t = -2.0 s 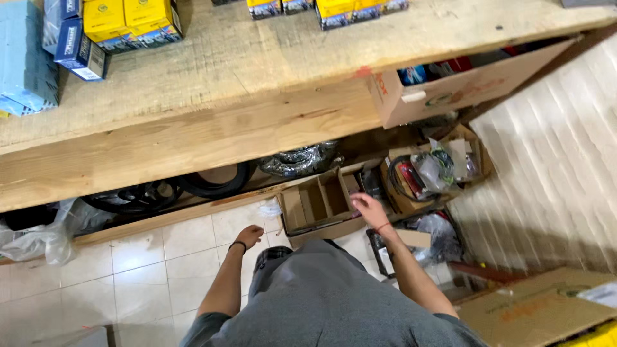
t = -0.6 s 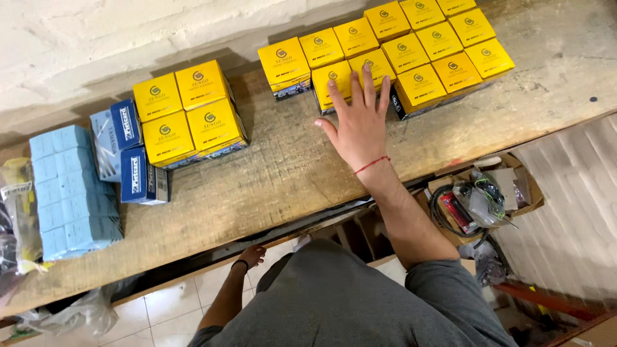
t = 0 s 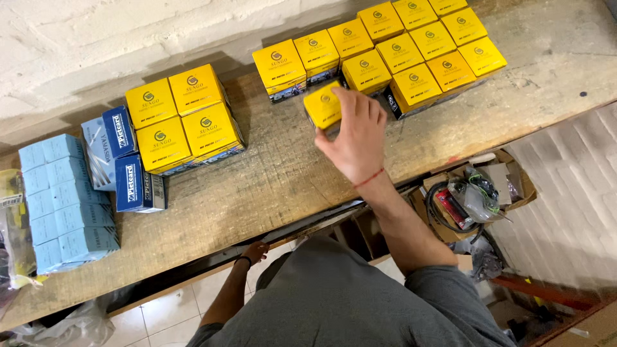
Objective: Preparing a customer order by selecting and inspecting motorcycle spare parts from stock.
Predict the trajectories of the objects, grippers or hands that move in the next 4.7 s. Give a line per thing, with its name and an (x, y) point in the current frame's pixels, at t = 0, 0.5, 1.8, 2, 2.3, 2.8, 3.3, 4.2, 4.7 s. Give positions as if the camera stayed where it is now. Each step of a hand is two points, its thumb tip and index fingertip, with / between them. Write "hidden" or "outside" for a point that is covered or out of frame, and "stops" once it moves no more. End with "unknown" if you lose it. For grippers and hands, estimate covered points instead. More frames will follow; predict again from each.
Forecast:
small yellow piston kit box: (326, 106) (326, 148) (487, 249) (499, 276) (525, 336) outside outside outside outside
left hand: (270, 246)/(271, 244) (273, 253)/(275, 252) (501, 277)/(511, 240) (516, 303)/(527, 268) outside/(538, 331) outside outside outside outside
right hand: (322, 129)/(336, 91) (327, 178)/(340, 109) (479, 302)/(546, 288) (485, 326)/(556, 324) outside outside outside outside outside

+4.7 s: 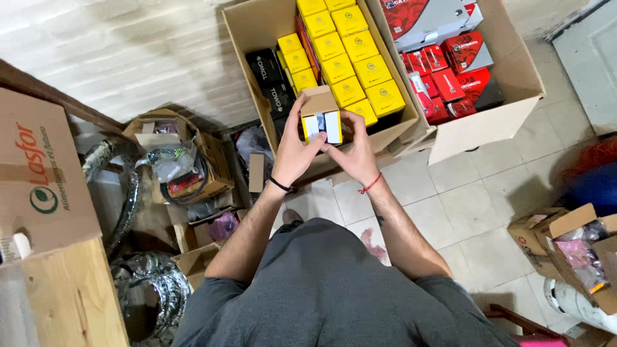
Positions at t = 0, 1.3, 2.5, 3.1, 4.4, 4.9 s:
small yellow piston kit box: (321, 123) (325, 86) (330, 86) (321, 91) (318, 98) (314, 90)
white packet of piston rings: hidden (324, 87) (303, 84) (317, 95) hidden hidden
left hand: (328, 131)/(305, 90) (301, 92)/(298, 65) (285, 84)/(309, 76) (327, 105)/(315, 89) (319, 100)/(305, 82) (306, 97)/(309, 83)
right hand: (319, 147)/(341, 112) (336, 98)/(346, 65) (345, 84)/(342, 79) (339, 88)/(337, 79) (333, 96)/(328, 82) (324, 87)/(322, 78)

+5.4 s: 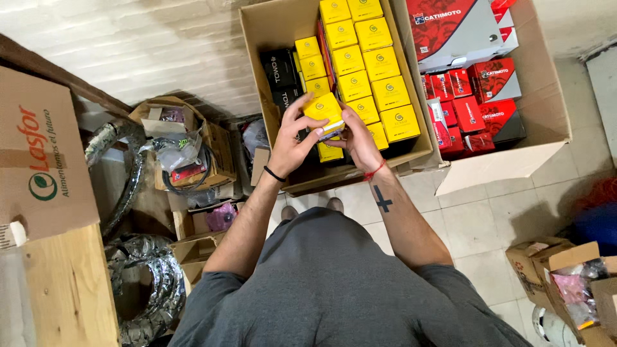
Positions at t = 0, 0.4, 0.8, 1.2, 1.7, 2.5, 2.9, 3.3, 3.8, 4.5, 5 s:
small yellow piston kit box: (324, 115) (327, 113) (325, 113) (323, 109) (333, 108) (330, 142) stops
left hand: (321, 131)/(329, 123) (327, 127)/(335, 119) (328, 123)/(334, 114) (326, 126)/(338, 111) (336, 126)/(331, 91) (329, 145)/(332, 128) (330, 141)/(332, 133) (331, 140)/(333, 131) (330, 132)/(320, 116) (268, 319)/(263, 323) outside
right hand: (344, 110)/(334, 101) (342, 112)/(338, 99) (341, 111)/(335, 102) (335, 114)/(331, 93) (338, 111)/(347, 86) (412, 123)/(404, 121) (413, 124)/(402, 127) (412, 124)/(401, 129) (412, 124)/(400, 129) (282, 242)/(276, 240) (293, 246)/(295, 241)

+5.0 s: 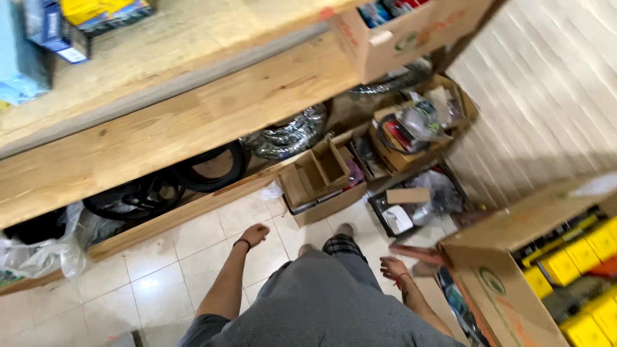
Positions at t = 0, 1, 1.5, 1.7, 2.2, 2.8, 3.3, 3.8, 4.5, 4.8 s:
small yellow piston kit box: hidden outside outside outside outside outside (367, 42) (395, 102) (470, 221) (512, 251)
left hand: (275, 229)/(272, 230) (257, 206)/(257, 209) (247, 168)/(250, 172) (251, 162)/(252, 166) (251, 160)/(253, 164) (285, 133)/(286, 138) (363, 65)/(345, 20) (381, 78)/(418, 82) (451, 230)/(465, 209) (490, 258)/(544, 238)
right hand: (378, 256)/(379, 255) (304, 23)/(293, 9) outside outside outside (306, 23)/outside (352, 63)/(391, 29) (371, 128)/(436, 109) (443, 222)/(507, 233) (483, 252)/(544, 259)

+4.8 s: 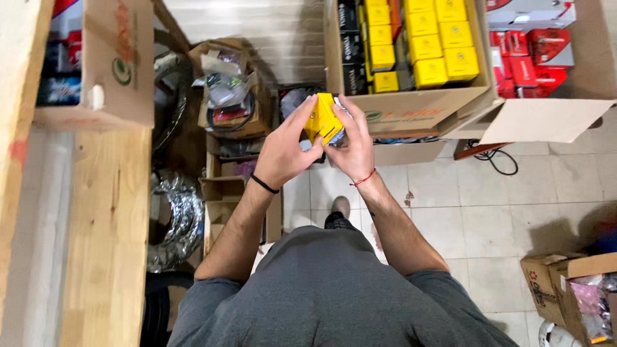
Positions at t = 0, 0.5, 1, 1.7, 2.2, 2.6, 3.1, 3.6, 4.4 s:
small yellow piston kit box: (325, 119) (378, 79) (394, 62) (385, 25) (376, 18) (386, 13) (399, 8) (403, 13) (436, 14)
metal piston in clear plastic bag: hidden hidden hidden hidden (370, 17) (385, 16) (396, 12) (400, 20) (423, 12)
left hand: (321, 140)/(316, 97) (373, 100)/(373, 53) (385, 76)/(392, 35) (383, 25)/(377, 5) (371, 22)/outside (369, 0)/outside outside outside (419, 4)/(424, 3)
right hand: (321, 137)/(333, 105) (369, 97)/(389, 61) (380, 80)/(405, 44) (367, 46)/(409, 16) (368, 42)/(401, 1) (405, 20)/outside (413, 15)/outside (414, 28)/(415, 3) (433, 34)/(443, 5)

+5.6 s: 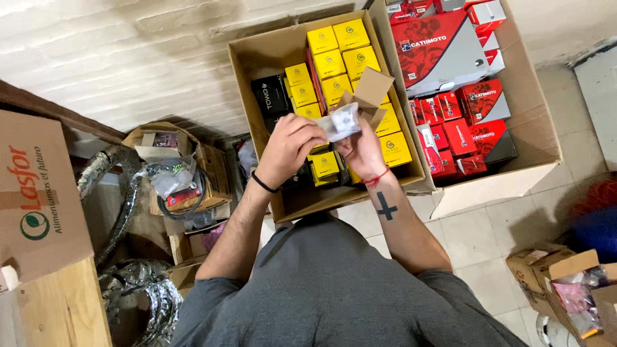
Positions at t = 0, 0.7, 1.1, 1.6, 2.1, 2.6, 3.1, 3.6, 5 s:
metal piston in clear plastic bag: (340, 122) (318, 133) (322, 126) (321, 124) (322, 126) (308, 118) (307, 111) (306, 110) (313, 122)
left hand: (324, 138)/(326, 137) (282, 120)/(281, 121) (302, 131)/(291, 122) (313, 131)/(308, 102) (320, 140)/(316, 112) (309, 130)/(298, 106) (292, 121)/(277, 96) (287, 117)/(290, 107) (304, 122)/(304, 103)
right hand: (356, 116)/(344, 118) (332, 133)/(322, 130) (337, 131)/(335, 116) (332, 133)/(349, 117) (332, 133)/(344, 119) (334, 125)/(337, 114) (360, 115)/(359, 116) (354, 119)/(352, 119) (345, 123)/(345, 121)

